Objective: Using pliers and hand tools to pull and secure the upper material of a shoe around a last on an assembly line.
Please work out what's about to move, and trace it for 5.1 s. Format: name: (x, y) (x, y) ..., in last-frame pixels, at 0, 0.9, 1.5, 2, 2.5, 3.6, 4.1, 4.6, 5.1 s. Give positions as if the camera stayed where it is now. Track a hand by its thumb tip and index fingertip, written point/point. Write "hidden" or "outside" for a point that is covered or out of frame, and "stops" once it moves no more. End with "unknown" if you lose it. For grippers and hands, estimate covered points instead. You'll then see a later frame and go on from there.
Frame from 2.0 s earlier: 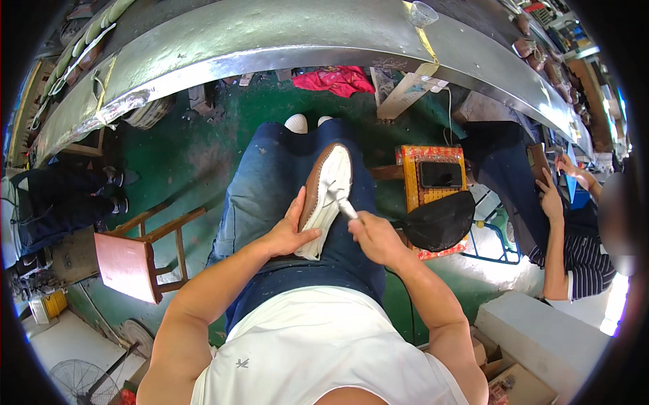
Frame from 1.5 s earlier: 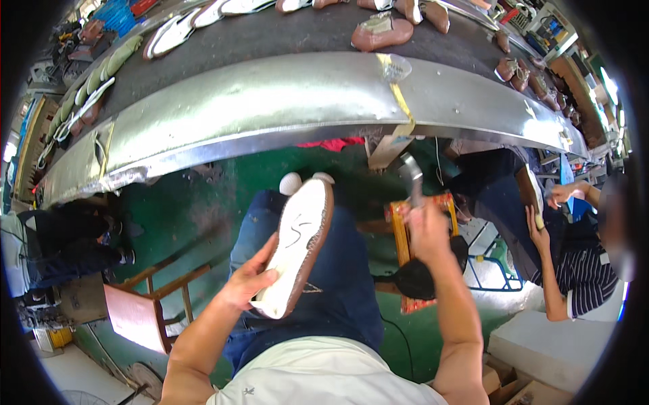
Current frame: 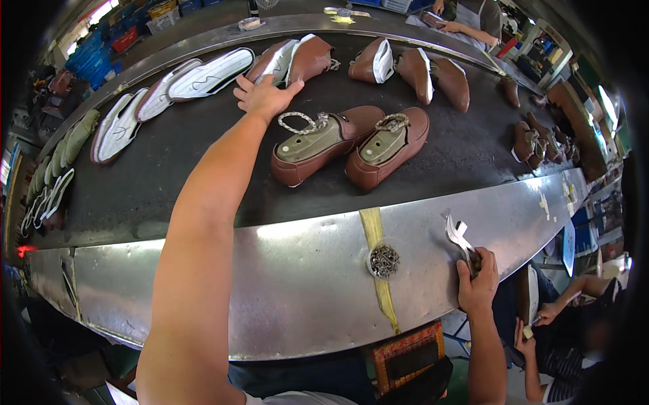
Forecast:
metal lasting pliers: (462, 246) (457, 251) (485, 210) (361, 44) (336, 61) outside outside outside outside
brown loafer on last, marked 2: (272, 63) (293, 52) (207, 142) (101, 296) (99, 288) (97, 312) stops
brown loafer on last, marked 2: (309, 59) (309, 59) (309, 59) (309, 59) (298, 57) outside outside outside outside
left hand: (299, 86)/(271, 81) (314, 75)/(288, 64) (167, 167)/(165, 166) (100, 351)/(90, 345) (106, 345)/(96, 343) outside/(251, 400) outside (245, 404)/(241, 390) (243, 401)/(237, 383)
right hand: (462, 263)/(477, 251) (455, 268)/(471, 256) (475, 230)/(480, 226) (345, 58)/(361, 68) (315, 59)/(325, 64) outside outside outside outside

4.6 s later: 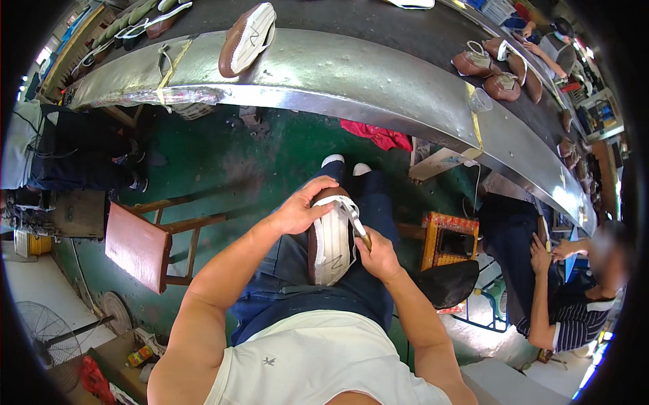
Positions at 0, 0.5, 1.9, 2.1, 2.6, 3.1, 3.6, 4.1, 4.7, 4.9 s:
metal lasting pliers: (357, 224) (362, 234) (372, 272) (367, 270) (375, 245) (392, 251) (402, 240) (386, 234) (410, 254) (409, 259)
brown loafer on last, marked 2: (331, 236) (331, 234) (365, 247) (360, 246) (362, 239) (364, 242) (360, 240) (361, 242) (369, 231) (380, 226)
left hand: (329, 206)/(335, 185) (328, 202)/(331, 181) (336, 275)/(342, 233) (340, 249)/(343, 234) (340, 239)/(340, 225) (353, 252)/(365, 232) (355, 252)/(368, 234) (347, 258)/(340, 230) (337, 256)/(350, 207) (378, 238)/(386, 183)
right hand: (356, 242)/(360, 231) (369, 257)/(369, 253) (386, 286)/(388, 264) (382, 288)/(384, 275) (389, 265)/(392, 249) (396, 272)/(397, 267) (401, 268)/(402, 267) (389, 247)/(391, 244) (410, 264)/(398, 267) (402, 273)/(398, 273)

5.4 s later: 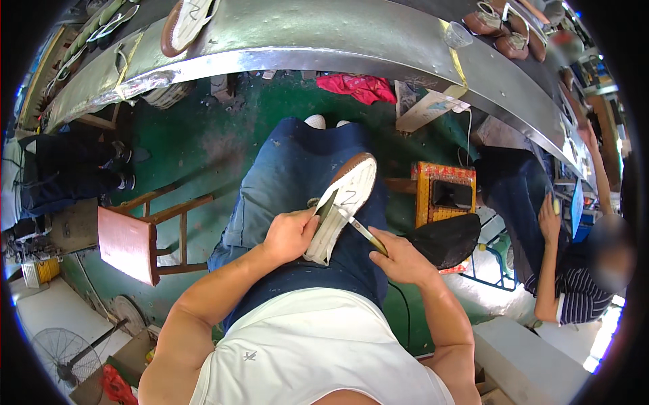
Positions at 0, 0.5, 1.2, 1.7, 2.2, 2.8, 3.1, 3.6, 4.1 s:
metal lasting pliers: (363, 231) (351, 225) (355, 224) (360, 203) (363, 226) (369, 177) (359, 198) (363, 218) (361, 204)
left hand: (319, 219)/(317, 215) (320, 206)/(324, 190) (330, 209)/(326, 183) (332, 210)/(328, 179) (333, 211)/(346, 186) (332, 210)/(346, 189) (333, 214)/(325, 180) (328, 212)/(324, 185) (336, 185)/(337, 180)
right hand: (373, 252)/(372, 230) (358, 246)/(365, 238) (360, 243)/(360, 218) (363, 226)/(370, 219) (362, 232)/(353, 237) (370, 193)/(370, 204) (359, 215)/(361, 216) (360, 240)/(364, 236) (366, 229)/(371, 227)

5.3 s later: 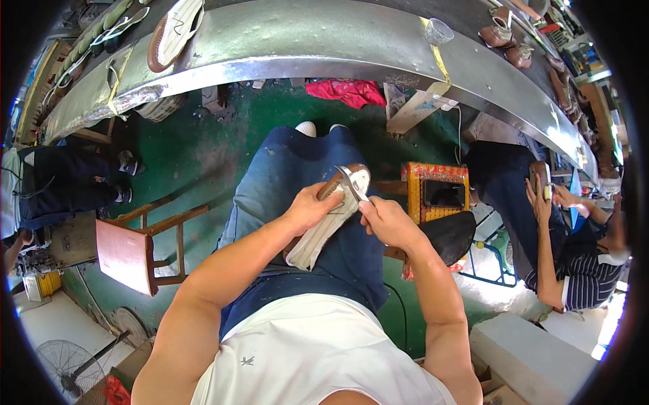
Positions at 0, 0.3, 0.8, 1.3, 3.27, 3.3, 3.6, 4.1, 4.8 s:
metal lasting pliers: (356, 191) (356, 210) (364, 214) (361, 231) (356, 223) (352, 225) (324, 222) (320, 191) (320, 200)
brown loafer on last, marked 2: (175, 33) (175, 33) (175, 33) (175, 33) (285, 206) (287, 207) (286, 217) (287, 211) (286, 207)
brown loafer on last, marked 2: (327, 216) (323, 215) (328, 216) (320, 212) outside stops
left hand: (342, 195)/(338, 192) (330, 214)/(327, 191) (309, 245)/(304, 210) (301, 242)/(305, 204) (285, 181)/(278, 139) (289, 186)/(281, 144) (284, 190)/(286, 160) (282, 177)/(285, 153) (283, 172)/(284, 153)
right hand: (361, 204)/(367, 214) (360, 218)/(362, 228) (365, 226)/(360, 232) (360, 245)/(358, 250) (352, 247)/(350, 241) (348, 249)/(346, 242) (323, 247)/(318, 241) (321, 211)/(326, 204) (331, 226)/(336, 224)

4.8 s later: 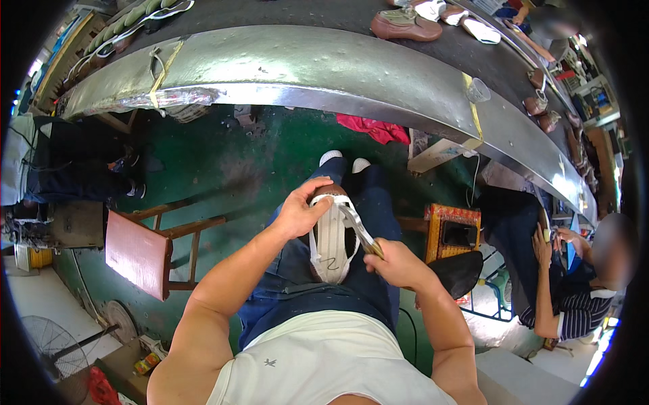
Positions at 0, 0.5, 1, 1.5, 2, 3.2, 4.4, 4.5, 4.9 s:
metal lasting pliers: (362, 232) (373, 208) (379, 251) (384, 244) (387, 249) (357, 266) (386, 247) (387, 254) (410, 234)
brown loafer on last, marked 2: (332, 235) (329, 230) (350, 237) (362, 239) (359, 243) (366, 243) stops
left hand: (330, 202)/(332, 183) (310, 220)/(323, 175) (317, 200)/(323, 193) (355, 231)/(345, 218) (339, 240)/(351, 234) (349, 272)/(354, 236) (356, 243)/(361, 222) (360, 249)/(370, 228) (363, 253)/(377, 232)
right hand: (370, 256)/(374, 254) (353, 234)/(368, 227) (363, 261)/(361, 244) (364, 257)/(365, 250) (366, 264)/(369, 255) (368, 287)/(374, 282) (389, 266)/(394, 253) (389, 270)/(395, 260) (406, 259)/(407, 254)

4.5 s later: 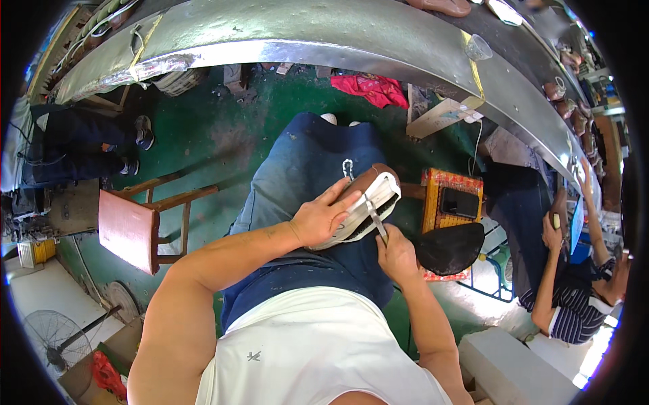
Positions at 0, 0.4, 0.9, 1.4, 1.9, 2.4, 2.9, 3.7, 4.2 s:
metal lasting pliers: (376, 220) (401, 198) (380, 207) (395, 218) (399, 239) (363, 227) (368, 221) (374, 220) (364, 229)
brown loafer on last, marked 2: (357, 208) (356, 207) (357, 208) (355, 203) (356, 198) (340, 212) (340, 212) (344, 212) (346, 207)
left hand: (345, 213)/(356, 191) (350, 218)/(364, 195) (336, 220)/(337, 194) (320, 233)/(331, 188) (396, 172)/(385, 140) (324, 199)/(326, 189) (335, 216)/(331, 187) (345, 225)/(337, 181) (339, 216)/(352, 189)
right hand: (379, 237)/(386, 226) (396, 225)/(398, 221) (381, 223)/(388, 214) (390, 235)/(384, 237) (389, 254)/(389, 250) (375, 251)/(374, 236) (384, 234)/(389, 225) (386, 235)/(388, 220) (358, 233)/(353, 241)

